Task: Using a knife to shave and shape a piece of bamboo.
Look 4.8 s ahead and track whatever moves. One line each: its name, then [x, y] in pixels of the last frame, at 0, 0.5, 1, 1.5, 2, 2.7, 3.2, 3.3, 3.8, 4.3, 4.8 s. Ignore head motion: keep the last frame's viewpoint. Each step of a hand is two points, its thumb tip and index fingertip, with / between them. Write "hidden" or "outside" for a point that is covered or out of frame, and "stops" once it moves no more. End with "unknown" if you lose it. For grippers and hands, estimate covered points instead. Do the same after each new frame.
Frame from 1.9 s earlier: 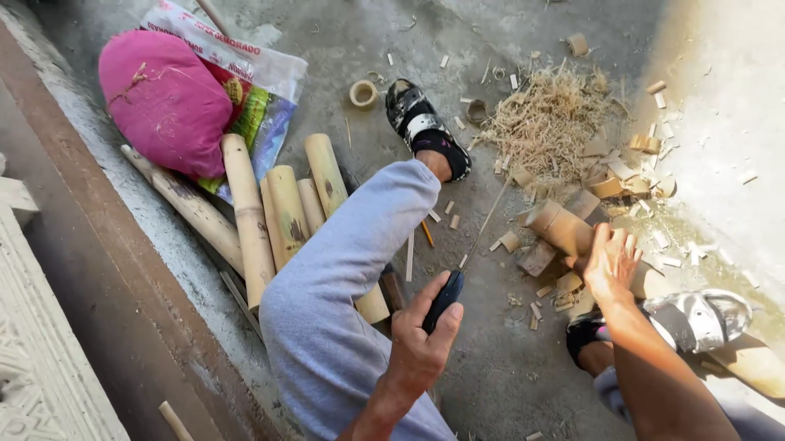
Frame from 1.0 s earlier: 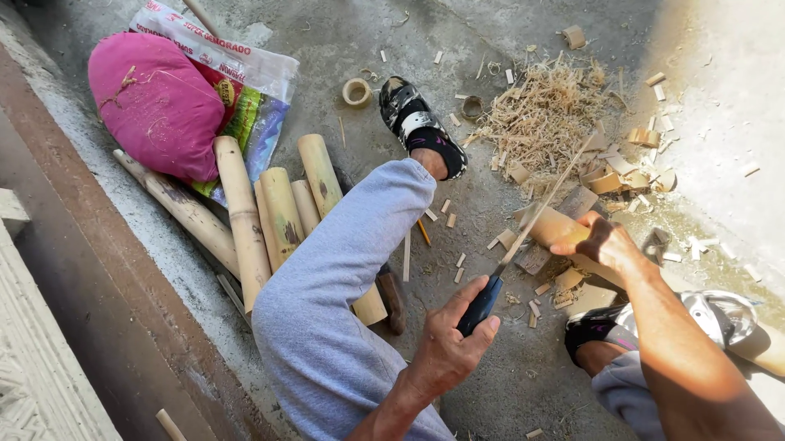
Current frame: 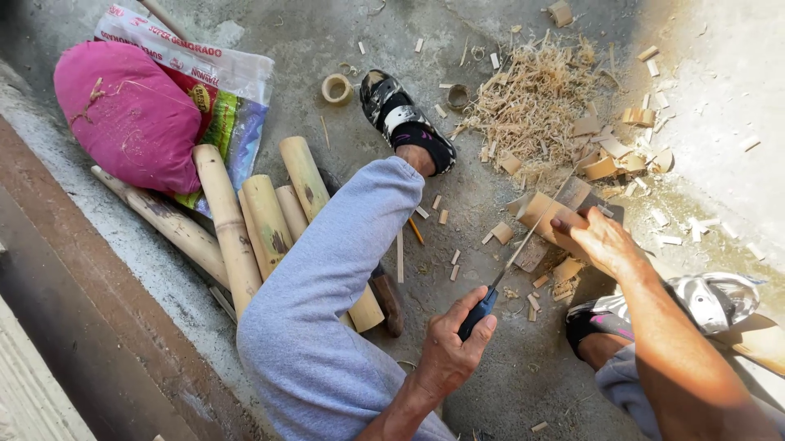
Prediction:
hand saw with dark blue handle: [509, 263] [513, 265] [503, 273] [528, 248] [534, 236] [521, 255] [510, 263] [538, 232] [529, 236] [520, 243] [523, 244]
left hand: [492, 319]/[484, 289] [493, 321]/[488, 293] [482, 326]/[479, 299] [508, 291]/[508, 270] [520, 262]/[516, 243] [505, 290]/[502, 266] [493, 300]/[489, 276] [523, 260]/[517, 239] [512, 268]/[506, 248] [504, 279]/[502, 260] [509, 274]/[505, 253]
right hand: [561, 226]/[588, 217] [569, 220]/[584, 215] [564, 214]/[581, 213] [567, 217]/[586, 214] [557, 214]/[586, 214] [585, 234]/[591, 221] [582, 233]/[589, 225] [585, 235]/[592, 221] [583, 232]/[588, 220] [582, 229]/[588, 219] [582, 238]/[589, 223]

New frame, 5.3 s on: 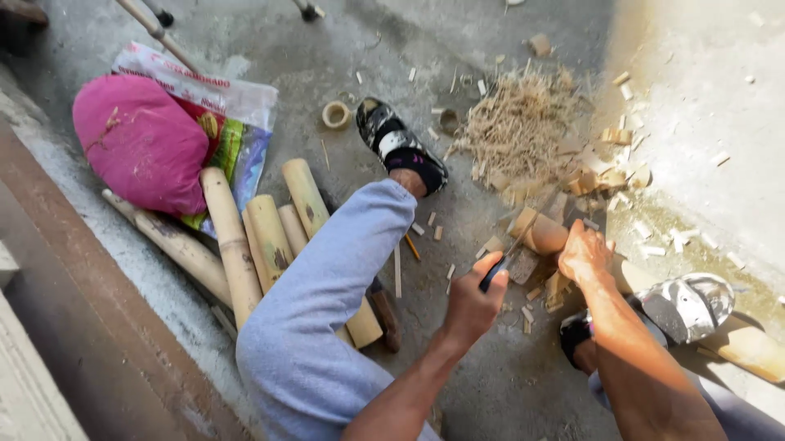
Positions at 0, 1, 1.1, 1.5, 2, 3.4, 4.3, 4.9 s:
hand saw with dark blue handle: [513, 247] [520, 237] [508, 259] [516, 238] [508, 252] [505, 268] [507, 257] [492, 281]
left hand: [499, 278]/[494, 259] [512, 259]/[505, 242] [499, 285]/[493, 266] [510, 260]/[503, 242] [498, 283]/[492, 265] [498, 290]/[491, 270] [498, 281]/[494, 265] [483, 310]/[478, 291]
right hand: [569, 248]/[576, 234] [575, 257]/[576, 241] [574, 260]/[575, 242] [570, 251]/[572, 229] [570, 254]/[572, 241] [568, 215]/[575, 206] [567, 257]/[570, 241] [562, 255]/[570, 243]

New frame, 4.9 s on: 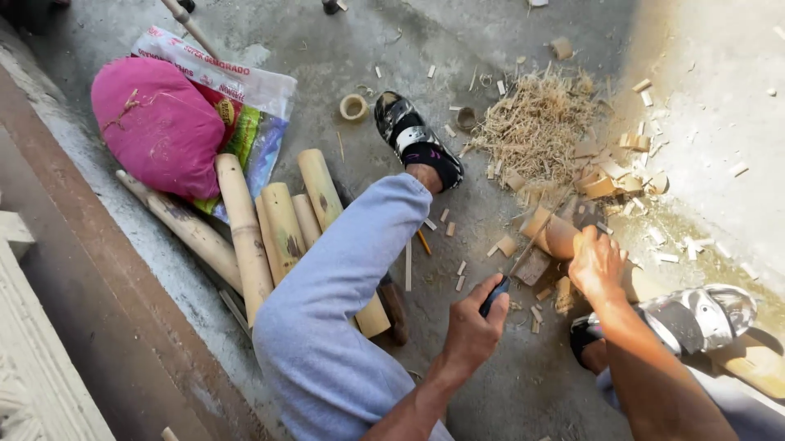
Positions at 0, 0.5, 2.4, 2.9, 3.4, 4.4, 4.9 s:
hand saw with dark blue handle: [515, 266] [507, 289] [510, 282] [521, 265] [546, 234] stops
left hand: [504, 294]/[499, 275] [497, 321]/[492, 298] [499, 323]/[493, 298] [510, 304]/[503, 284] [545, 261]/[537, 246] stops

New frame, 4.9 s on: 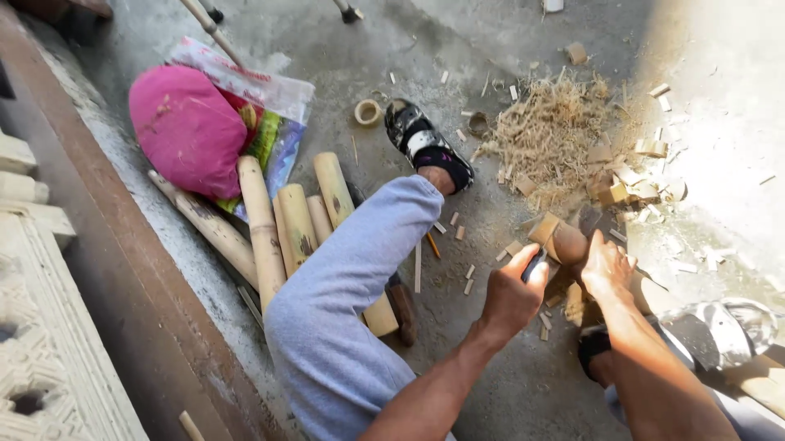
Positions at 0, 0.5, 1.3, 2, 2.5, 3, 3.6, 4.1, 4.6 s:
hand saw with dark blue handle: [548, 243] [550, 233] [523, 279] [521, 266] [525, 265] [514, 271] [521, 276] [526, 271] [519, 277]
left hand: [540, 269]/[534, 254] [546, 259]/[539, 241] [516, 297]/[513, 280] [513, 297]/[509, 276] [514, 298]/[510, 280] [508, 299]/[507, 280] [517, 308]/[508, 282] [521, 311]/[511, 281] [513, 312]/[503, 283]
right hand: [593, 258]/[597, 239] [599, 258]/[602, 236] [575, 262]/[589, 236] [591, 217]/[598, 210] [581, 213]/[588, 212] unknown

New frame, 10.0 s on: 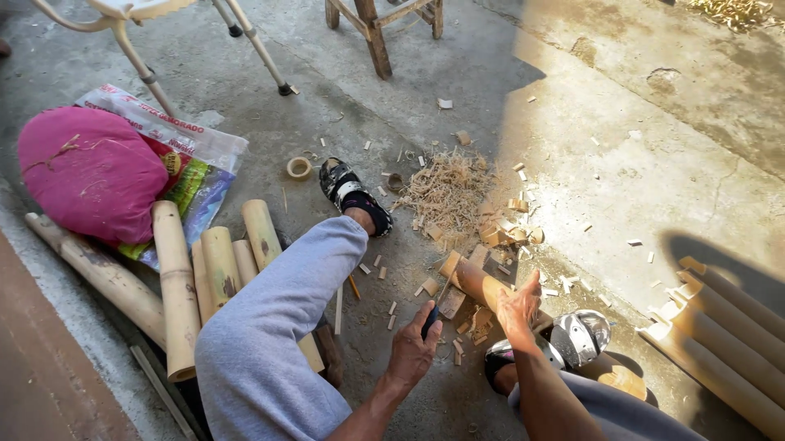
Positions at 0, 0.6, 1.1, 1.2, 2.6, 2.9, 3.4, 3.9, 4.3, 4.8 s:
right hand: [499, 293]/[537, 270] [494, 321]/[517, 286] stops

